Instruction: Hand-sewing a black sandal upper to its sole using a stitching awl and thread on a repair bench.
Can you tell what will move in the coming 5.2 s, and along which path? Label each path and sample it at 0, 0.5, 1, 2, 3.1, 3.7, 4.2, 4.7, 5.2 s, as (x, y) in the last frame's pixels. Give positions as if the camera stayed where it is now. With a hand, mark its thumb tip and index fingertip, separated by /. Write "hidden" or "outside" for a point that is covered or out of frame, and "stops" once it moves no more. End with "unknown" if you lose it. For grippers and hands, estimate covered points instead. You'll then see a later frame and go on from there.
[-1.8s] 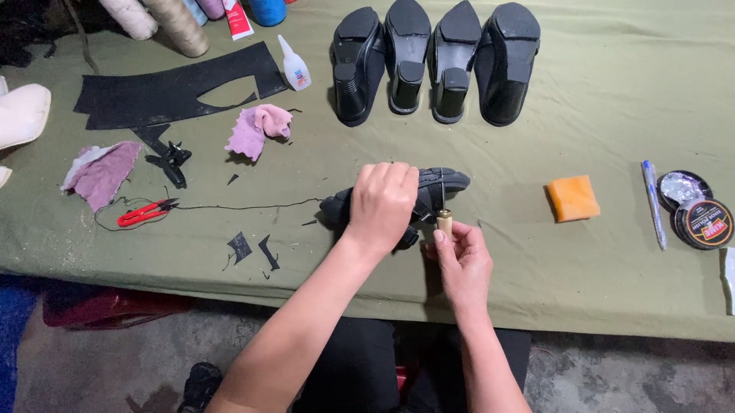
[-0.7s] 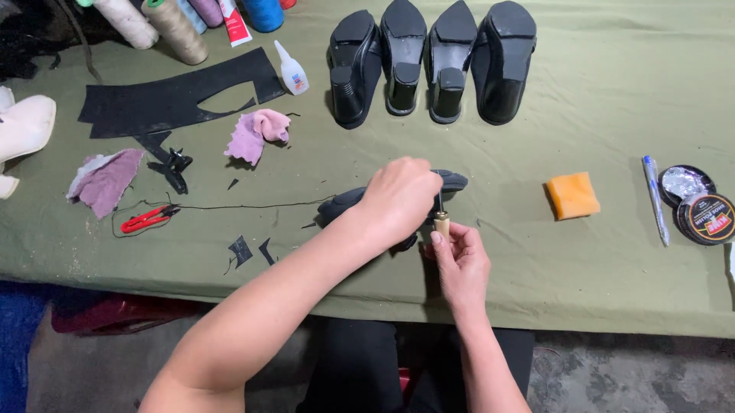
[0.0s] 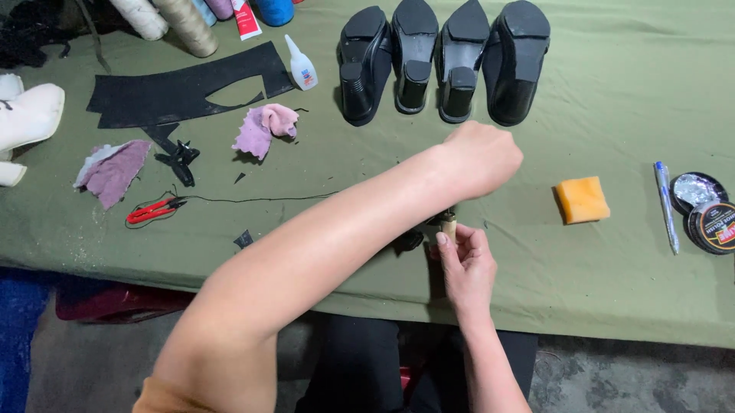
long black thread: (262, 198) (262, 199) (243, 200) (268, 199) (265, 195) (254, 197) (270, 195) stops
left hand: (486, 160)/(485, 175) (461, 147)/(461, 159) (450, 148)/(453, 158) (437, 185)/(429, 208) (459, 154)/(459, 166) (430, 159)/(430, 166) (434, 181)/(434, 186) (433, 181)/(436, 180) (436, 181)/(433, 188)
right hand: (445, 235)/(453, 227) (443, 234)/(452, 226) (443, 233)/(452, 226) (458, 228)/(452, 221) (454, 227)/(455, 219) (456, 226)/(457, 217) (453, 226)/(456, 217) (452, 224)/(442, 215) (446, 222)/(453, 214)

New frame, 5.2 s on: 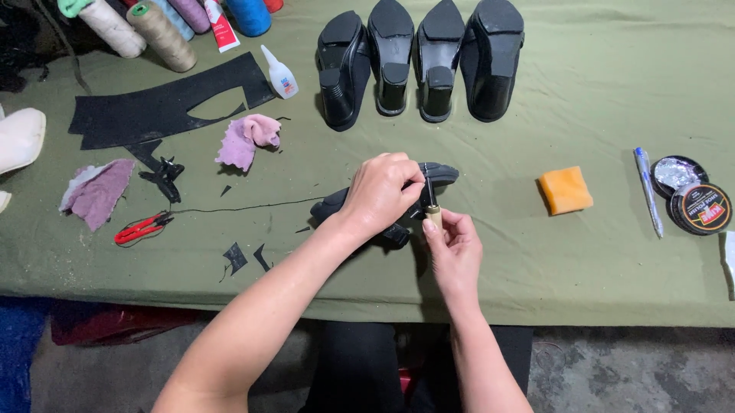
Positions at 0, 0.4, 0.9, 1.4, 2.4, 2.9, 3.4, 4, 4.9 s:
wooden-handled stitching awl: (433, 217) (436, 220) (432, 221) (431, 222) (435, 223) (435, 222) (438, 223) (440, 228) (434, 238)
left hand: (416, 183)/(413, 189) (411, 184)/(413, 183) (410, 186)/(414, 183) (415, 195)/(415, 203) (422, 182)/(420, 176) (425, 184)/(425, 176) (425, 182)/(426, 177) (422, 193)/(422, 186) (425, 193)/(425, 195)
right hand: (429, 222)/(436, 214) (437, 220)/(435, 217) (438, 217)/(421, 218) (437, 219)/(421, 222) (435, 224)/(429, 225) (434, 222)/(429, 226) (434, 225)/(435, 222) (428, 233)/(445, 229) (441, 238)/(425, 239)

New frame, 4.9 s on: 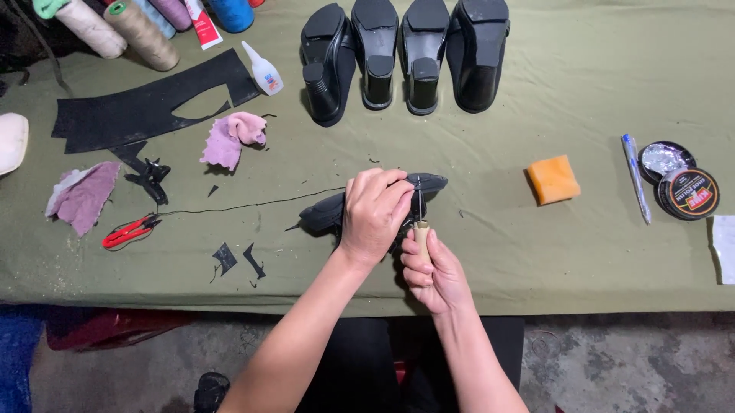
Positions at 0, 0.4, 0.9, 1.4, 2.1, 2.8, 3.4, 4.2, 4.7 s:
wooden-handled stitching awl: (421, 233) (430, 229) (422, 230) (421, 229) (423, 214) (423, 216) (419, 217) (423, 221) (420, 227)
left hand: (409, 188)/(408, 190) (407, 186)/(407, 188) (406, 187)/(407, 189) (404, 183)/(404, 185) (401, 170)/(402, 169) (403, 171)/(406, 170) (401, 174)/(403, 176) (402, 178)/(404, 180) (400, 180)/(401, 181)
right hand: (428, 233)/(412, 234) (422, 236)/(435, 231) (425, 232)/(417, 233) (426, 232)/(413, 232) (415, 224)/(429, 218) (411, 225)/(432, 217) (419, 223)/(418, 213) (417, 227)/(430, 219) (425, 228)/(420, 225)

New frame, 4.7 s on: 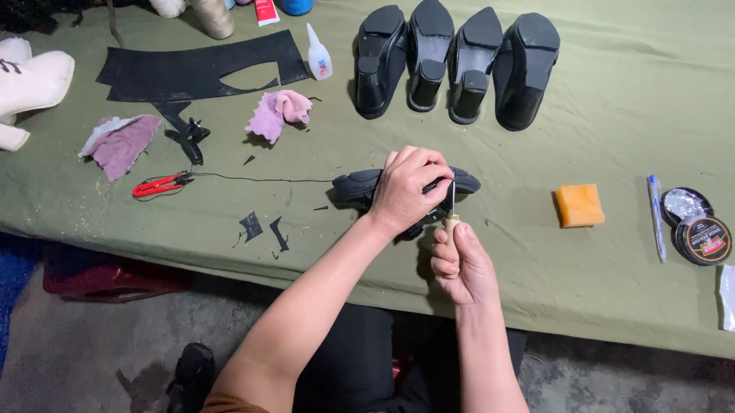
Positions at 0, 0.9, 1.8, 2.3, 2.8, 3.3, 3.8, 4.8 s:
right hand: (457, 228)/(452, 225) (444, 220)/(458, 216) (459, 228)/(456, 230) (448, 229)/(461, 226) (457, 230)/(455, 231) (459, 229)/(455, 229) (448, 234)/(462, 228) (460, 236)/(461, 223)

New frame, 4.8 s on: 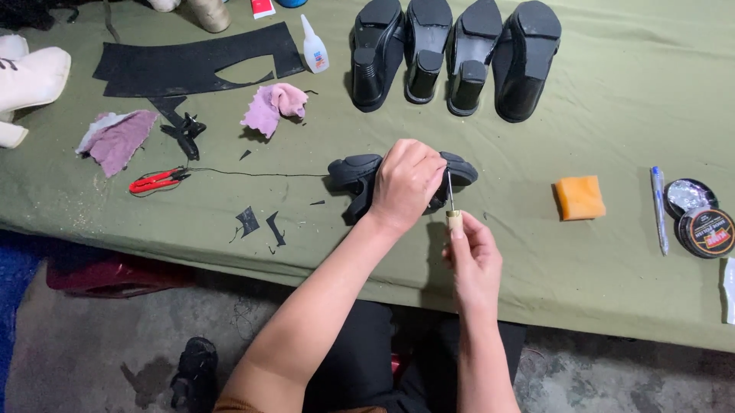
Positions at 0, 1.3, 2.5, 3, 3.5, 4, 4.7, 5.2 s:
wooden-handled stitching awl: (455, 221) (460, 224) (461, 227) (474, 225) (493, 212) (497, 193) (485, 207) (466, 222)
left hand: (441, 160)/(442, 164) (439, 175)/(442, 161) stops
right hand: (457, 229)/(458, 216) (467, 237)/(460, 228) (452, 238)/(474, 233) (468, 234)/(489, 227) (507, 217)/(525, 215) (520, 191)/(535, 199) (516, 217)/(511, 237) (465, 232)/(469, 225)

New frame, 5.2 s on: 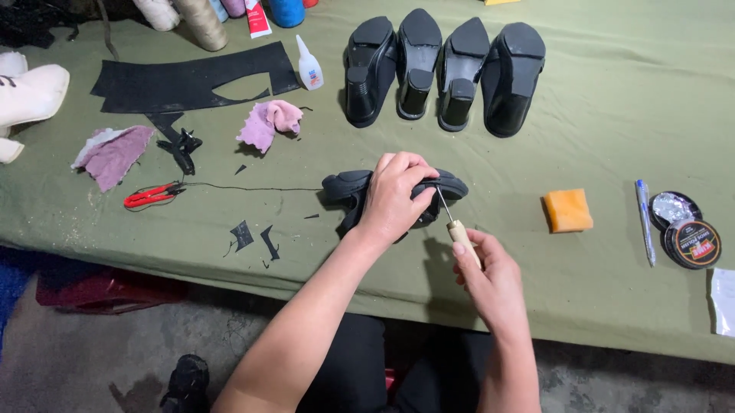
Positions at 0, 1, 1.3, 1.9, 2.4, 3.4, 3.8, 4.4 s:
wooden-handled stitching awl: (458, 233) (464, 240) (463, 237) (457, 241) (454, 243) (479, 255) (496, 255) (487, 248)
left hand: (431, 190)/(434, 176) (430, 190)/(434, 176) (430, 190)/(434, 176) (423, 190)/(429, 170) (416, 203)/(422, 186) (396, 216)/(397, 200) (398, 204)/(398, 187) (418, 181)/(419, 181)
right hand: (458, 244)/(462, 236) (474, 241)/(450, 243) (468, 244)/(458, 244) (451, 252)/(452, 247) (446, 256)/(448, 244) (481, 262)/(466, 253) (490, 271)/(500, 258) (483, 259)/(495, 243)

